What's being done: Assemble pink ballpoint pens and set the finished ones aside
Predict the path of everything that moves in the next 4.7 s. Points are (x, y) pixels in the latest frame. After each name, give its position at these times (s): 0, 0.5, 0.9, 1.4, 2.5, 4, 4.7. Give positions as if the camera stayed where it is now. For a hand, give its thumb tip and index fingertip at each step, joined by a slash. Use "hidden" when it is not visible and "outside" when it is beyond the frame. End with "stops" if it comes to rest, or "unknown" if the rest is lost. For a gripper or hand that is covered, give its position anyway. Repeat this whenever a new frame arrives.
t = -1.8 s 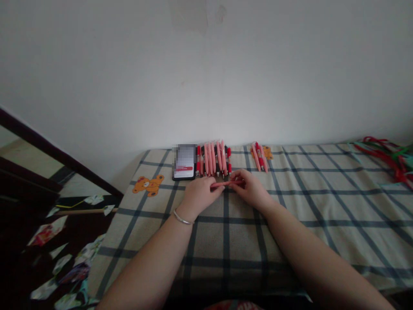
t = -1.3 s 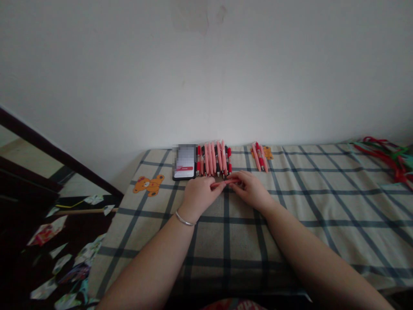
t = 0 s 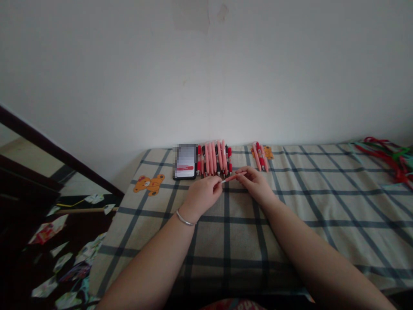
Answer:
right hand: (236, 175)/(236, 174) (242, 169)/(241, 172) (247, 166)/(246, 170) (239, 176)/(240, 176) (236, 183)/(231, 177) (240, 176)/(239, 176) (243, 180)/(236, 175)

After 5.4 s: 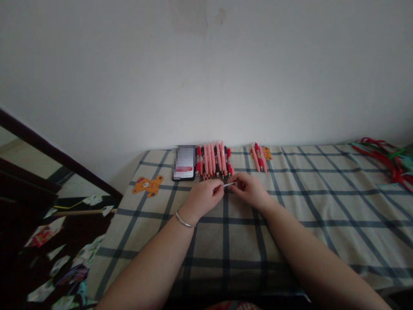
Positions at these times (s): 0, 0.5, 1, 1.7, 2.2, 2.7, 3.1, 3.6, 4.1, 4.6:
white pen refill: (229, 184) (236, 177) (237, 177) (246, 174) (243, 173) stops
left hand: (221, 187)/(222, 193) (224, 189)/(223, 195) (226, 193)/(223, 198) (222, 186)/(224, 182) (219, 190)/(224, 188) (223, 187)/(225, 184) (221, 185)/(225, 182) (217, 186)/(220, 186) (214, 185)/(216, 186) (209, 187)/(210, 186)
right hand: (232, 187)/(228, 184) (239, 174)/(242, 174) (235, 176)/(234, 178) (241, 175)/(243, 173) (244, 177)/(244, 174) (247, 175)/(246, 167) (238, 179)/(233, 177) (232, 184)/(228, 185) (227, 188)/(227, 188) (227, 189)/(228, 189)

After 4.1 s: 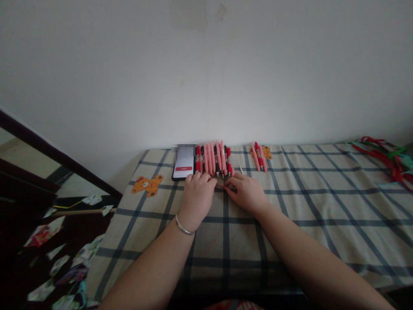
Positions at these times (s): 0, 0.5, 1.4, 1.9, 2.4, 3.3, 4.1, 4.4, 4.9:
left hand: (213, 184)/(215, 186) (209, 186)/(210, 186) (215, 188)/(216, 185) (215, 187)/(216, 188) (220, 186)/(221, 185) stops

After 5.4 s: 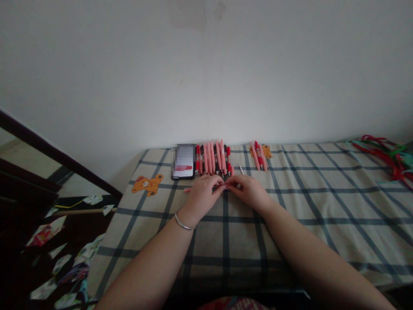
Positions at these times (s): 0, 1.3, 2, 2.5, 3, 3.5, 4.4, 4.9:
pink pen barrel: (188, 189) (184, 194) (201, 190) (213, 188) (217, 183) (219, 185) (218, 192) (220, 192)
left hand: (224, 186)/(223, 186) (212, 190)/(213, 183) (218, 190)/(221, 188) (213, 189)/(211, 188) (224, 181)/(221, 183) (224, 182)/(220, 184) (227, 186)/(227, 193) (227, 185)/(229, 188)
right hand: (227, 187)/(226, 187) (230, 182)/(229, 182) (231, 181)/(230, 182) (231, 179)/(231, 180) (233, 178)/(231, 178) (233, 179)/(231, 178) (231, 183)/(224, 181) (231, 181)/(228, 181)

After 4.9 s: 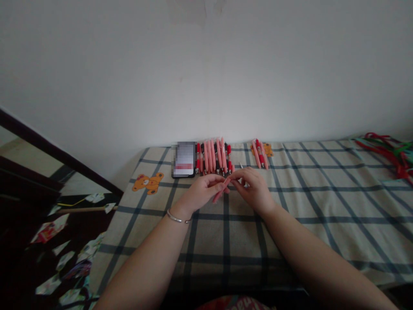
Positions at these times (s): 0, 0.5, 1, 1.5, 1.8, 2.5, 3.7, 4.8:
pink pen barrel: (221, 190) (210, 173) (209, 176) (208, 179) (214, 185) (215, 188) stops
white pen refill: (241, 165) (241, 165) (241, 165) (243, 170) (243, 169) (244, 164) (236, 178) (231, 181)
left hand: (228, 184)/(230, 186) (211, 169)/(209, 165) (212, 170)/(209, 168) (216, 176)/(217, 177) (219, 182)/(220, 185) (222, 186)/(220, 192) stops
right hand: (232, 180)/(228, 180) (236, 178)/(229, 173) (243, 172)/(239, 169) (245, 174)/(247, 174) (248, 173)/(248, 175) (241, 171)/(241, 168) (230, 183)/(231, 180) (229, 184)/(230, 183)

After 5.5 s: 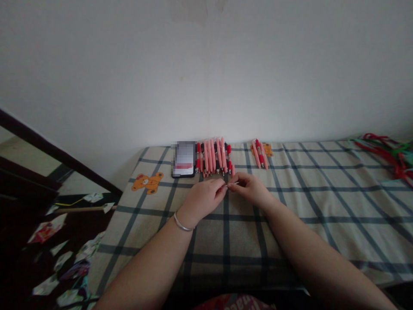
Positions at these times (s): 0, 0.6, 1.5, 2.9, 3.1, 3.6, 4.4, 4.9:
white pen refill: (228, 184) (226, 177) (224, 177) (224, 178) (224, 178) stops
left hand: (225, 188)/(221, 193) (219, 183)/(217, 189) (218, 183)/(215, 190) (218, 184)/(216, 190) stops
right hand: (228, 185)/(231, 187) (235, 177)/(232, 174) (237, 182)/(235, 178) (245, 177)/(245, 179) (242, 178)/(243, 180) (235, 181)/(235, 180) stops

